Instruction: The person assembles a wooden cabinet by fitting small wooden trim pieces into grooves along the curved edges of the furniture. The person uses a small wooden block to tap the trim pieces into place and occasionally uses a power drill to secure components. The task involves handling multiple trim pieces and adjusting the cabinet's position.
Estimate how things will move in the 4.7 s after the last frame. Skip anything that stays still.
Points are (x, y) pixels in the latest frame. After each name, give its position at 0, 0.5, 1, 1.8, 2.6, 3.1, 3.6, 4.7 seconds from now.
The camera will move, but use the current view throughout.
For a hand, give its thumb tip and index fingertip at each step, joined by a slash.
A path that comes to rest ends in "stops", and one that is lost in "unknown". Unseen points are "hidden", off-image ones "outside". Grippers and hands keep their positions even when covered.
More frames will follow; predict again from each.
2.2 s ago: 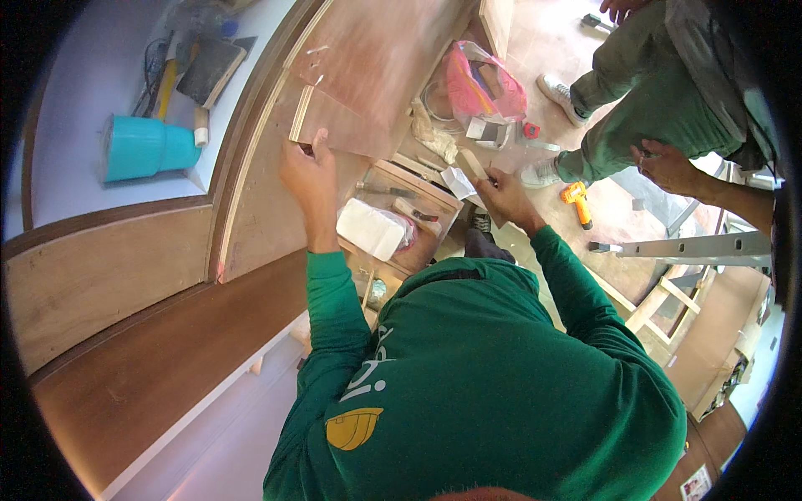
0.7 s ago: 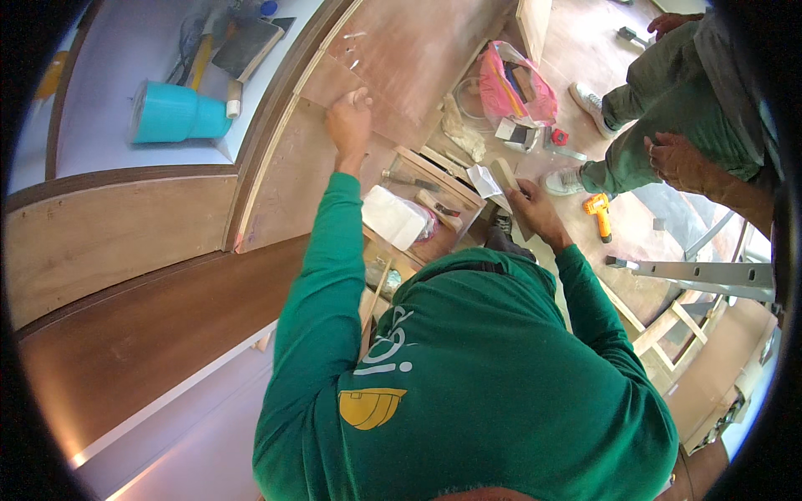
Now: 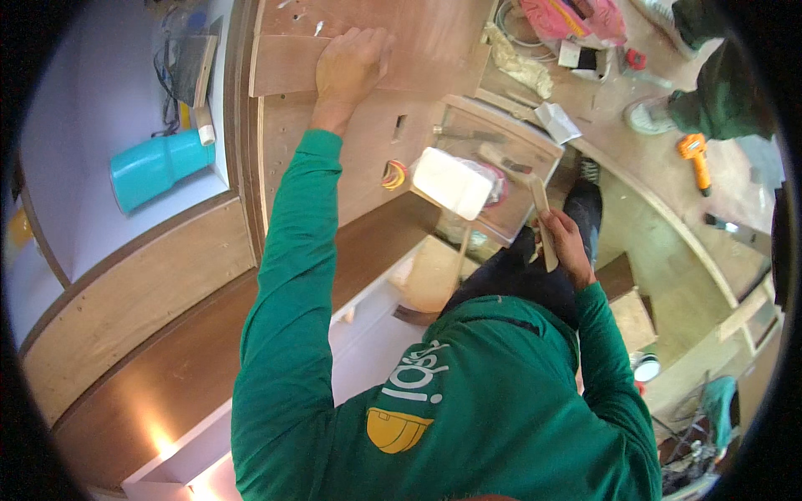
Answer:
long plywood strip: (370, 68) (375, 70) (383, 68) (363, 63) (325, 84) (319, 86) (315, 55) (443, 103)
small wooden sanding block: (544, 223) (530, 271) (539, 272) (551, 262) (574, 263) (538, 261) (525, 232) (505, 75)
left hand: (391, 44)/(382, 45) (391, 47)/(376, 44) (388, 49)/(373, 42) (398, 50)/(385, 46) (344, 59)/(338, 54) (301, 64)/(288, 63) (336, 66)/(319, 67) (545, 119)/(530, 49)
right hand: (546, 215)/(536, 223) (539, 260)/(525, 264) (550, 261)/(534, 262) (562, 252)/(546, 252) (583, 253)/(567, 248) (543, 255)/(536, 256) (529, 226)/(521, 220) (484, 119)/(538, 113)

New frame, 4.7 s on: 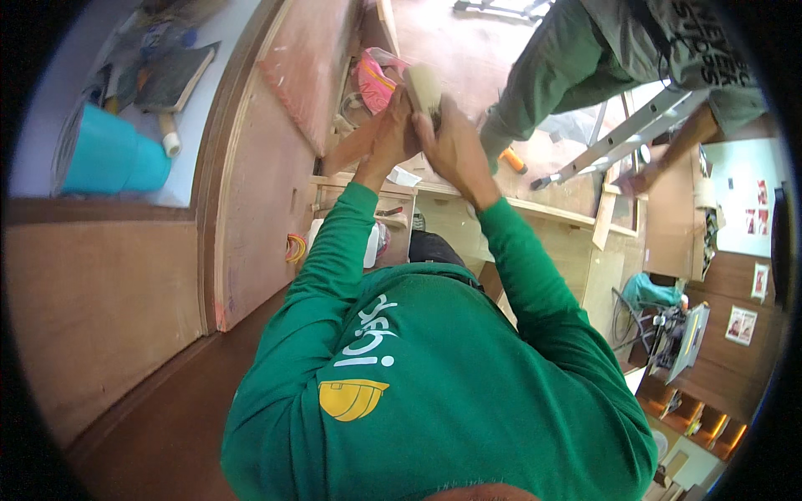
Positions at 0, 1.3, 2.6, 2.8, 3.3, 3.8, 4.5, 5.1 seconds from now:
long plywood strip: (363, 138) hidden (465, 184) (460, 187) (459, 181) (452, 196) (451, 176) (441, 175)
small wooden sanding block: (424, 95) (530, 246) (497, 247) (489, 249) (488, 243) (500, 251) (468, 224) (476, 233)
left hand: (431, 129)/(422, 89) (659, 170)/(661, 156) (482, 222)/(491, 223) (476, 225)/(485, 227) (472, 219)/(484, 222) (484, 241)/(490, 237) (460, 207)/(476, 206) (458, 211)/(476, 209)
right hand: (417, 118)/(438, 114) (534, 236)/(522, 240) (505, 244)/(495, 244) (496, 244)/(485, 244) (495, 239)/(483, 239) (506, 244)/(495, 246) (477, 219)/(468, 224) (482, 226)/(475, 231)

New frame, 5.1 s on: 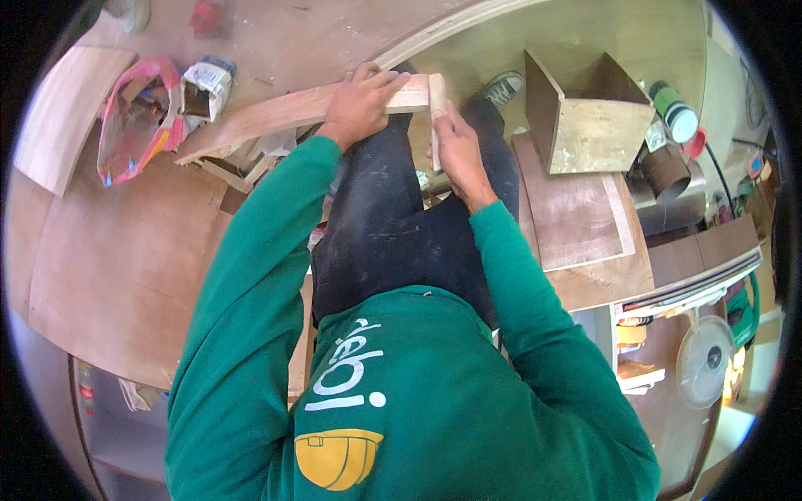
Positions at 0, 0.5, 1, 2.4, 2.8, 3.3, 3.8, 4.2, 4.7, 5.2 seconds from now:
small wooden sanding block: (437, 120) (439, 108) (437, 88) (437, 108) (435, 95) (433, 94) (465, 70) (516, 28) (429, 19) outside
right hand: (437, 111)/(441, 100) (439, 97)/(436, 87) (436, 81)/(430, 85) (439, 98)/(436, 93) (434, 85)/(431, 86) (433, 77)/(426, 83) (461, 67)/(452, 72) (473, 45)/(486, 8) (440, 28)/(426, 7) (436, 27)/outside

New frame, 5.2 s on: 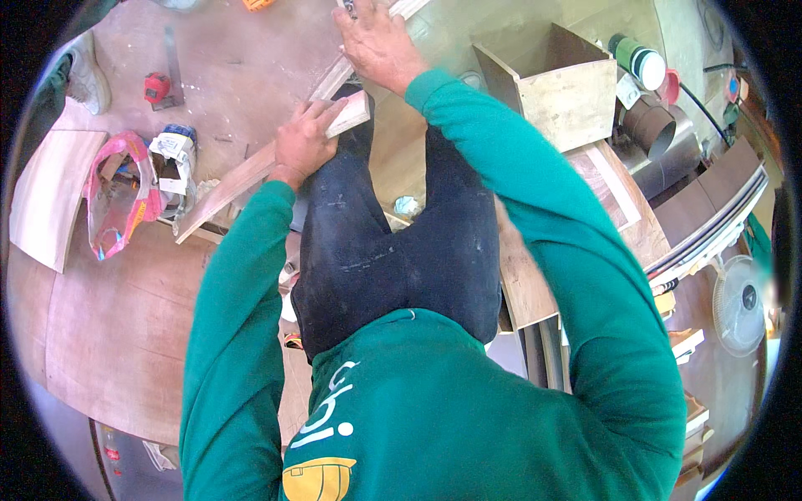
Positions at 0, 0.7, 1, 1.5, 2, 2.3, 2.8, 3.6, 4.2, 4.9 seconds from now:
small wooden sanding block: (350, 10) (388, 115) (383, 96) (388, 116) (383, 102) (382, 108) (381, 100) (380, 94) (387, 123) (384, 107)
right hand: (361, 43)/(349, 10) (386, 100)/(376, 120) (378, 85)/(370, 107) (385, 112)/(377, 131) (376, 91)/(369, 110) (378, 99)/(373, 118) (377, 97)/(371, 118) (375, 81)/(368, 106) (387, 118)/(379, 139) (383, 102)/(373, 122)

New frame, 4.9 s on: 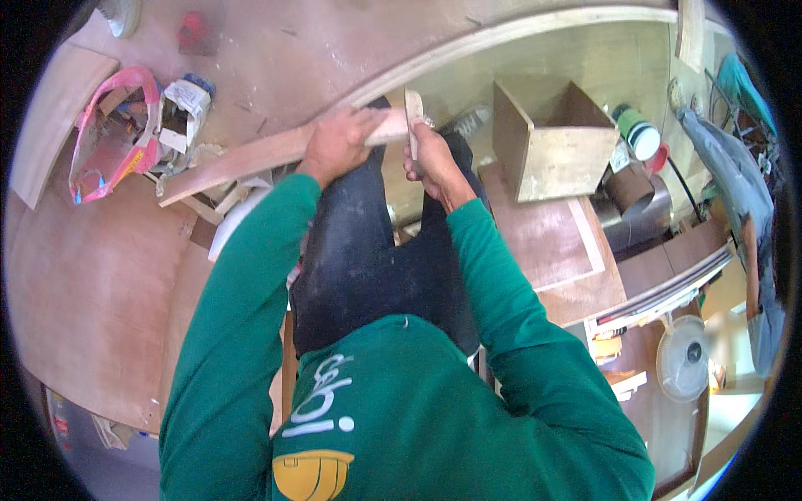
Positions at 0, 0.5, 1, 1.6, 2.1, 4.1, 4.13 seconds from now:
long plywood strip: (278, 149) (281, 147) (283, 143) (283, 146) (281, 147) (101, 321) (101, 357)
small wooden sanding block: (415, 123) (413, 115) (412, 106) (412, 113) (414, 117) (518, 127) (518, 122)
left hand: (368, 140)/(388, 111) (366, 139)/(388, 109) (366, 138)/(389, 109) (366, 141)/(387, 110) (367, 140)/(388, 111) (120, 317)/(81, 313) (108, 351)/(74, 350)
right hand: (416, 118)/(400, 133) (415, 108)/(400, 126) (412, 99)/(397, 116) (410, 93)/(393, 112) (414, 107)/(400, 126) (515, 141)/(519, 140) (515, 137)/(520, 136)

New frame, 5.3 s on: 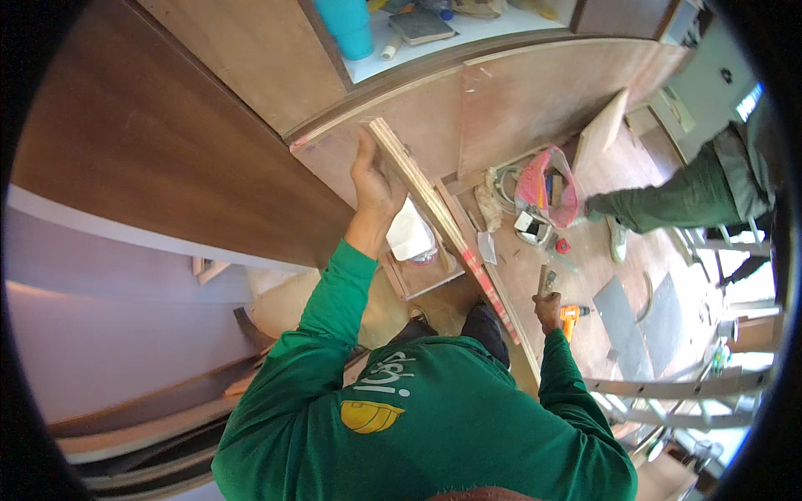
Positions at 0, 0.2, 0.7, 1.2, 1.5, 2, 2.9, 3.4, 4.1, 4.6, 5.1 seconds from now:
long plywood strip: (441, 219) (437, 207) (448, 214) (431, 177) (455, 119) (470, 125) (460, 114) (448, 113) (443, 119) (448, 118) (454, 117)
small wooden sanding block: (545, 283) (523, 256) (508, 218) (509, 210) hidden hidden hidden hidden hidden hidden hidden
left hand: (351, 133)/(386, 136) (354, 137)/(386, 139) (335, 159)/(374, 159) (324, 89)/(349, 91) (379, 82)/(397, 79) (478, 118)/(459, 112) (465, 105)/(441, 92) (446, 97)/(431, 102) (445, 111)/(428, 125) (448, 105)/(435, 93) (455, 125)/(456, 99)
right hand: (534, 296)/(545, 297) (518, 272)/(531, 264) (504, 229)/(515, 215) (505, 216)/(514, 212) (503, 160)/(510, 128) (479, 135)/(481, 130) (467, 136)/(468, 129) (442, 133)/(436, 131) (459, 108)/(468, 69) (458, 110)/(451, 74) (494, 187)/(501, 158)

